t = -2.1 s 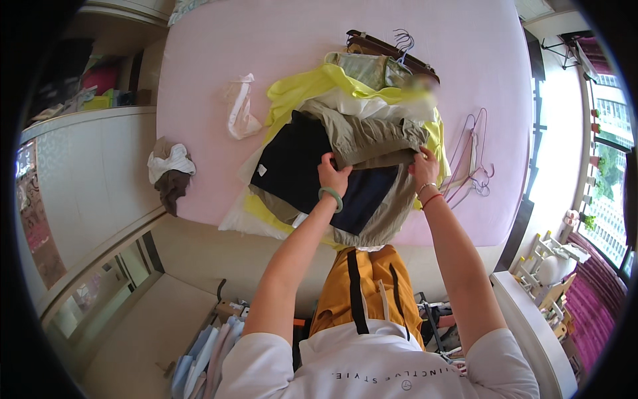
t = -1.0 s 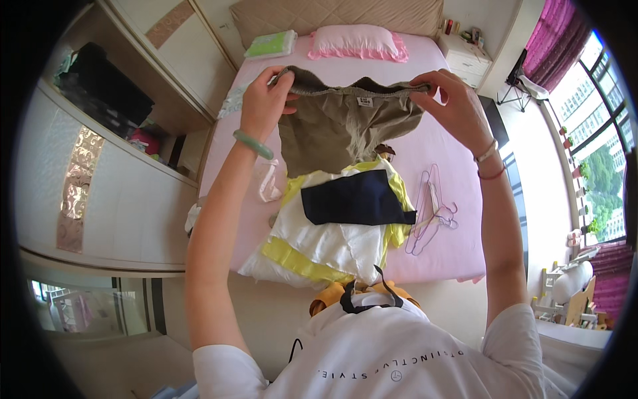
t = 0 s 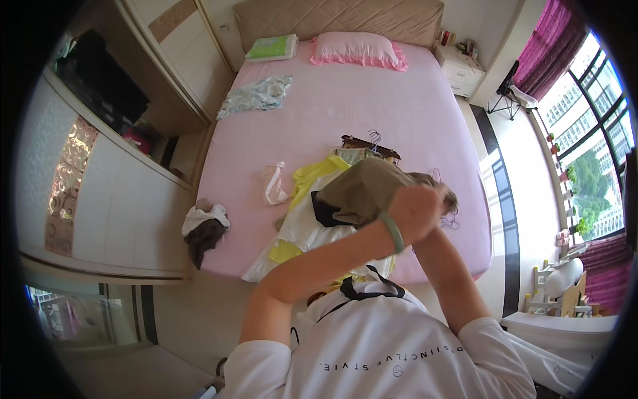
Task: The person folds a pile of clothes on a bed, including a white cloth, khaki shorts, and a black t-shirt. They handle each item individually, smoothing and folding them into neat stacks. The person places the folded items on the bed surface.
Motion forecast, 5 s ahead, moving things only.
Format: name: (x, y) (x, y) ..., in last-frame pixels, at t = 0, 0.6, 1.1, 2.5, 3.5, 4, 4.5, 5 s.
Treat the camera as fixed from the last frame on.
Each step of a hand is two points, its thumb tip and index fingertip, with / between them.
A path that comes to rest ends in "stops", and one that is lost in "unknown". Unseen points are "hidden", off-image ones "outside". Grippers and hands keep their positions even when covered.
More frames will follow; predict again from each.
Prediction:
khaki shorts: (374, 190) (413, 198) (398, 206) (333, 191) (390, 193) (417, 186) (422, 211) (386, 214)
left hand: (442, 205)/(439, 191) (477, 279)/(485, 262) (357, 139)/(355, 140) (249, 134)/(260, 138) (449, 253)/(446, 235) (438, 251)/(463, 224) (453, 282)/(452, 270) (333, 150)/(327, 157)
right hand: (381, 196)/(373, 186) (390, 194)/(383, 178) (388, 205)/(377, 182) (459, 213)/(448, 204) (410, 186)/(405, 179) (418, 193)/(414, 183) (411, 216)/(409, 199) (426, 229)/(418, 208)

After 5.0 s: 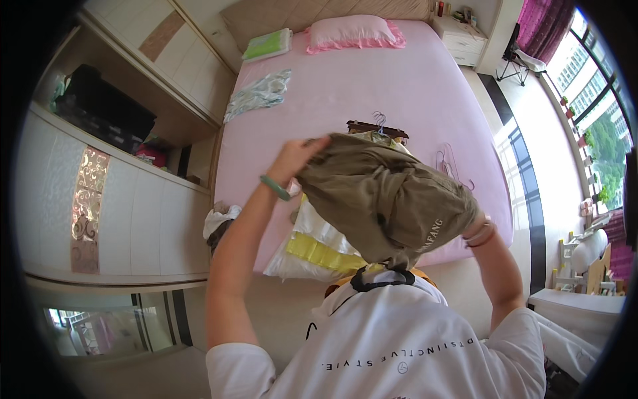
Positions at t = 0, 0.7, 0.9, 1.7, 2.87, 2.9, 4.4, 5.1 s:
khaki shorts: (387, 199) (361, 124) (384, 131) (324, 215) (340, 155) (341, 157) (351, 145) (365, 142)
left hand: (327, 139)/(324, 146) (293, 77)/(322, 83) (344, 77)/(365, 86) (354, 176)/(334, 159) (321, 68)/(324, 91) (322, 71)/(326, 91) (301, 64)/(297, 45) (293, 94)/(278, 77)
right hand: (430, 213)/(421, 191) (419, 144)/(428, 119) (361, 135)/(375, 114) (378, 167)/(369, 138) (373, 166)/(392, 160) (370, 168)/(390, 162) (389, 170)/(389, 154) (444, 60)/(440, 50)

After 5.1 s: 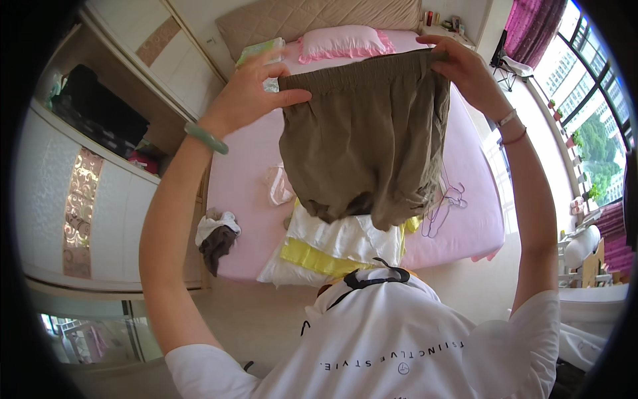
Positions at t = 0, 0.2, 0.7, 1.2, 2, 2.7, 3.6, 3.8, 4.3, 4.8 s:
khaki shorts: (364, 138) (360, 123) (353, 191) (337, 117) (314, 113) (330, 240) (332, 237) (335, 232) (296, 182) (267, 135)
left hand: (298, 92)/(284, 76) (306, 95)/(299, 88) (338, 227)/(339, 217) (286, 68)/(280, 44) (263, 67)/(247, 55) (303, 225)/(292, 219) (310, 253)/(303, 250) (310, 244)/(304, 243) (269, 155)/(274, 154) (225, 91)/(233, 89)
right hand: (436, 63)/(432, 55) (427, 54)/(422, 47) (406, 224)/(400, 223) (420, 33)/(418, 25) (384, 30)/(389, 18) (385, 203)/(385, 196) (363, 190)/(365, 190) (385, 232)/(387, 234) (338, 190)/(335, 195) (297, 147)/(289, 167)

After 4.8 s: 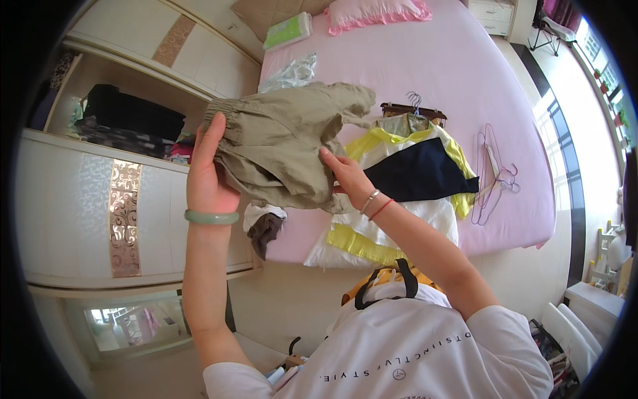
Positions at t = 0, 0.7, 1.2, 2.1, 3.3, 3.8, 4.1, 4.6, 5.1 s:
khaki shorts: (284, 145) (330, 209) (330, 187) (259, 202) (280, 225) (362, 156) (369, 115) (357, 155) (357, 165)
left hand: (215, 118)/(227, 109) (297, 157)/(282, 146) (222, 151)/(212, 138) (96, 160)/(123, 123) (149, 13)/outside (291, 178)/(316, 179) (316, 148)/(346, 138) (280, 156)/(296, 145) (293, 192)/(288, 178)
right hand: (325, 147)/(320, 166) (367, 146)/(368, 118) (385, 115)/(383, 80) (502, 4)/outside (266, 209)/(132, 146) outside unknown

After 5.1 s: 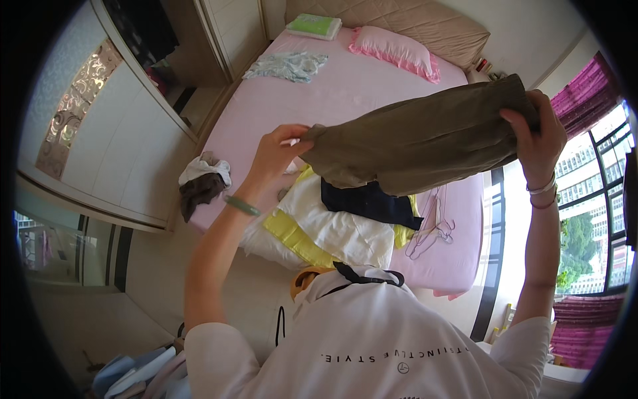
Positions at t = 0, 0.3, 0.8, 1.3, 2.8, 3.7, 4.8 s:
khaki shorts: (419, 140) (411, 199) (367, 160) (358, 165) (339, 200) (252, 174) (265, 191)
left hand: (309, 145)/(307, 131) (314, 207)/(323, 176) (353, 126)/(368, 137) (309, 109)/(317, 117) (286, 211)/(293, 201) (233, 217)/(238, 208) (239, 181)/(240, 168)
right hand: (499, 106)/(518, 93) (437, 186)/(471, 150) (428, 141)/(391, 143) (408, 151)/(403, 150) (382, 203)/(384, 190) (285, 192)/(277, 184) (298, 222)/(295, 219)

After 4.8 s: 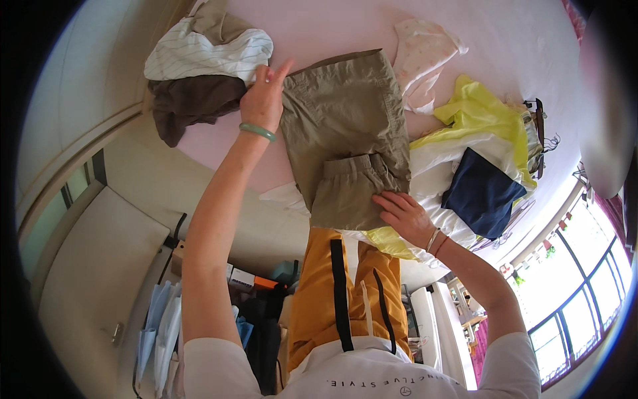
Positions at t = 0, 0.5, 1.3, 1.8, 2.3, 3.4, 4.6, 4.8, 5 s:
khaki shorts: (347, 140) (341, 142) (341, 136) (338, 135) (329, 112) (329, 123) (338, 119) stops
dark navy garment: (482, 194) (482, 194) (482, 194) (482, 194) (482, 194) (482, 194) (482, 194) (487, 198) (492, 213)
left hand: (285, 86)/(292, 59) (305, 157)/(313, 130) (331, 193)/(350, 168) (341, 143)/(359, 155) (287, 129)/(285, 126) (287, 136)/(281, 132) (495, 174)/(501, 154) (483, 176)/(488, 163) (477, 222)/(489, 220)
right hand: (390, 224)/(388, 214) (361, 152)/(350, 123) (399, 205)/(376, 182) (391, 182)/(381, 168) (375, 85)/(385, 70) (378, 89)/(398, 61) (532, 213)/(539, 206) (512, 207)/(527, 196) (484, 222)/(490, 216)

